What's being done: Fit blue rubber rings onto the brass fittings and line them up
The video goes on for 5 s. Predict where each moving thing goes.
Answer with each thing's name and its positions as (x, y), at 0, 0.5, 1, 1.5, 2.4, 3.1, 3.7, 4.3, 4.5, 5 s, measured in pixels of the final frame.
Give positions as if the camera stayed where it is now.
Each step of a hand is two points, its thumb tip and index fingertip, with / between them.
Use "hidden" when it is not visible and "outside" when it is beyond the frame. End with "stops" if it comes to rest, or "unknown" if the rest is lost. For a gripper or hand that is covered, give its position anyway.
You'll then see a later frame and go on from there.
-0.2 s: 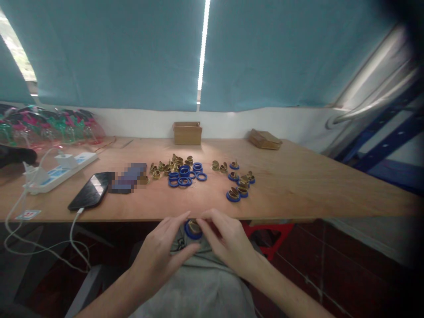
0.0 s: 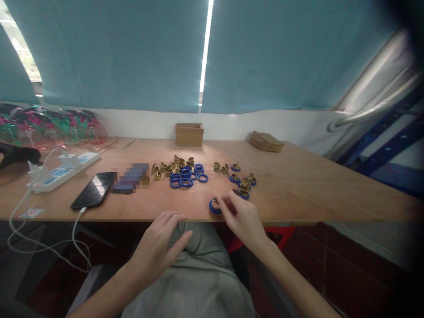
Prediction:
brass fitting with blue ring: (216, 206) (224, 198) stops
brass fitting: (145, 181) (147, 179) (157, 187) (171, 207) (190, 221) (191, 224) (191, 224) (192, 230) (193, 231) (192, 227)
blue rubber ring: (186, 182) (186, 182) (186, 182) (184, 182) (190, 221) (191, 225) (190, 223) (192, 227) stops
left hand: (187, 232)/(189, 220) (152, 188)/(153, 181) (165, 189)/(165, 182) (178, 212)/(179, 204) (197, 234)/(192, 214) (195, 236)/(196, 213) (188, 224)/(195, 211) (188, 226)/(198, 226) (190, 229)/(198, 231) (191, 228)/(198, 226)
right hand: (219, 200)/(219, 207) (228, 191)/(229, 198) (226, 196)/(223, 199) (190, 188)/(189, 185) (199, 232)/(191, 228) (197, 238)/(193, 224) (202, 235)/(198, 206) (201, 226)/(193, 231) (201, 227)/(196, 236) (200, 224)/(204, 239)

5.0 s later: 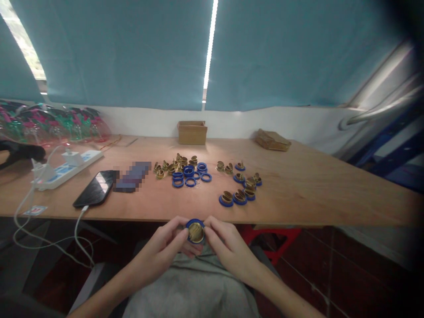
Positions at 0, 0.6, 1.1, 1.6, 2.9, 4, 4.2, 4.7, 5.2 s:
brass fitting: (195, 232) (195, 234) (193, 237) (189, 226) (181, 223) (187, 245) (187, 247) (187, 248) (192, 266)
blue rubber ring: (195, 230) (195, 231) (194, 231) (189, 231) (181, 225) (186, 245) (187, 248) (186, 249) (188, 265)
left hand: (195, 231)/(202, 228) (198, 244)/(200, 223) (188, 227)/(193, 231) (192, 235)/(196, 218) (187, 233)/(185, 213) (188, 263)/(200, 235) (191, 266)/(201, 239) (186, 272)/(199, 239) (191, 304)/(204, 256)
right hand: (203, 226)/(207, 243) (202, 234)/(203, 245) (204, 236)/(200, 242) (205, 234)/(194, 228) (190, 179)/(193, 176) (207, 229)/(197, 228) (206, 229)/(202, 240) (206, 227)/(206, 238) (204, 230)/(207, 249)

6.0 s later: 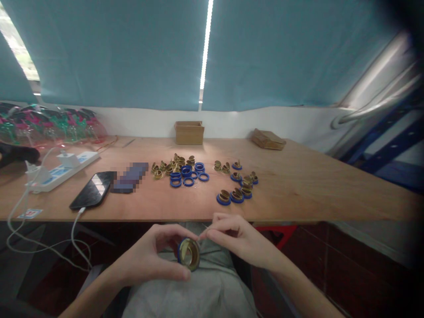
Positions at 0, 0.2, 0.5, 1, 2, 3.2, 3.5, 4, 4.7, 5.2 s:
brass fitting: (189, 254) (189, 243) (185, 237) (187, 244) (189, 255) (184, 242) (187, 237) (189, 241) (185, 233) (188, 231)
blue rubber ring: (186, 253) (185, 243) (182, 238) (183, 245) (189, 255) (187, 242) (187, 237) (186, 241) (190, 230) (184, 232)
left hand: (191, 285)/(200, 244) (192, 267)/(193, 231) (191, 250)/(187, 226) (191, 252)/(188, 235) (187, 255)/(192, 244) (196, 259)/(193, 226) (195, 253)/(193, 226) (190, 249)/(191, 234) (191, 241)/(190, 219) (186, 237)/(192, 219)
right hand: (205, 234)/(203, 246) (208, 230)/(204, 236) (207, 227)/(204, 249) (201, 228)/(203, 252) (196, 244)/(203, 254) (194, 229)/(196, 250) (196, 229)/(195, 243) (200, 233)/(202, 243) (194, 229)/(195, 233) (197, 229)/(200, 242)

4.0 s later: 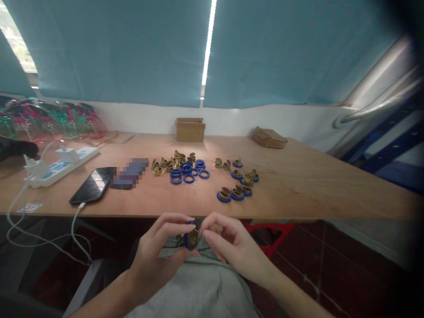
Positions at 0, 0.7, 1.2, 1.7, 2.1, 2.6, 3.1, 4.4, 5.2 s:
brass fitting: (190, 237) (187, 229) (189, 227) (212, 197) (209, 196) (213, 190) (217, 183) stops
blue rubber ring: (187, 237) (191, 226) (186, 228) (210, 199) (208, 199) (212, 193) (216, 187) stops
brass fitting: (158, 170) (158, 170) (158, 170) (158, 170) (158, 169) (160, 176) (158, 190) (193, 234) (196, 235)
blue rubber ring: (176, 179) (176, 179) (176, 179) (176, 179) (176, 179) (176, 179) (174, 177) (192, 233) (194, 234)
left hand: (191, 245)/(192, 231) (191, 237)/(191, 216) (187, 233)/(193, 215) (167, 193)/(168, 188) (163, 170)/(161, 163) (165, 177)/(163, 172) (163, 195)/(158, 188) (196, 230)/(198, 221) (193, 231)/(197, 214)
right hand: (202, 229)/(203, 239) (195, 225)/(196, 229) (198, 225)/(201, 238) (214, 191)/(213, 195) (202, 197)/(199, 187) (203, 187)/(197, 180) (180, 179)/(177, 181) (197, 223)/(195, 224) (200, 225)/(193, 232)

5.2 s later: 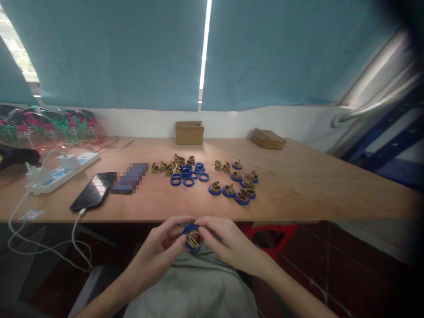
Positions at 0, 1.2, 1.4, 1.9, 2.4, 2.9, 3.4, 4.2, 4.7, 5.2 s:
brass fitting: (194, 239) (192, 226) (194, 229) (191, 233) (184, 226) (174, 214) (174, 215) (176, 218) stops
blue rubber ring: (193, 238) (192, 228) (193, 229) (191, 228) (185, 229) (174, 219) (175, 220) (177, 222) stops
left hand: (192, 235)/(196, 218) (192, 232)/(194, 215) (192, 233)/(195, 218) (185, 227)/(193, 236) (187, 230)/(189, 215) (180, 223)/(174, 202) (179, 224)/(175, 204) (181, 227)/(178, 209) stops
right hand: (199, 228)/(193, 236) (199, 220)/(206, 240) (199, 226)/(203, 241) (199, 229)/(200, 241) (200, 230)/(190, 223) (186, 181)/(189, 179) (183, 182)/(186, 177) (175, 190)/(177, 183) (172, 189)/(175, 183) (170, 192)/(172, 186)

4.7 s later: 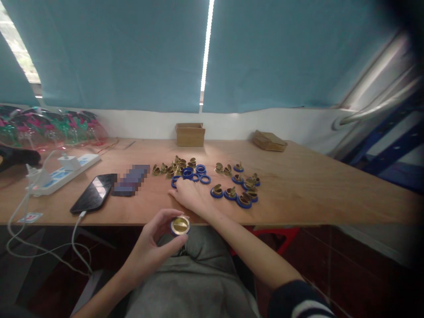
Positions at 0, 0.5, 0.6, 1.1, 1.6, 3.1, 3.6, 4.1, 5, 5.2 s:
brass fitting: (180, 224) (179, 224) (178, 223) (178, 223) (186, 237) (190, 260) (193, 255) (191, 256) (190, 249) (191, 248)
blue rubber ring: (180, 228) (179, 227) (178, 226) (177, 225) (184, 237) (187, 265) (191, 254) (188, 257) (195, 249) (194, 247)
left hand: (185, 234)/(183, 216) (183, 233)/(181, 216) (183, 232)/(180, 216) (183, 233)/(176, 210) (189, 250)/(186, 225) (185, 265)/(194, 257) (192, 266)/(197, 239) (193, 266)/(198, 242) (191, 252)/(195, 243) (188, 256)/(194, 242)
right hand: (173, 192)/(176, 186) (172, 195)/(174, 188) (172, 195)/(174, 189) (173, 194)/(180, 199) (205, 232)/(204, 241) (191, 265)/(205, 268) (193, 270)/(210, 282) (192, 270)/(205, 273) (207, 250)/(208, 238) (201, 264)/(202, 256)

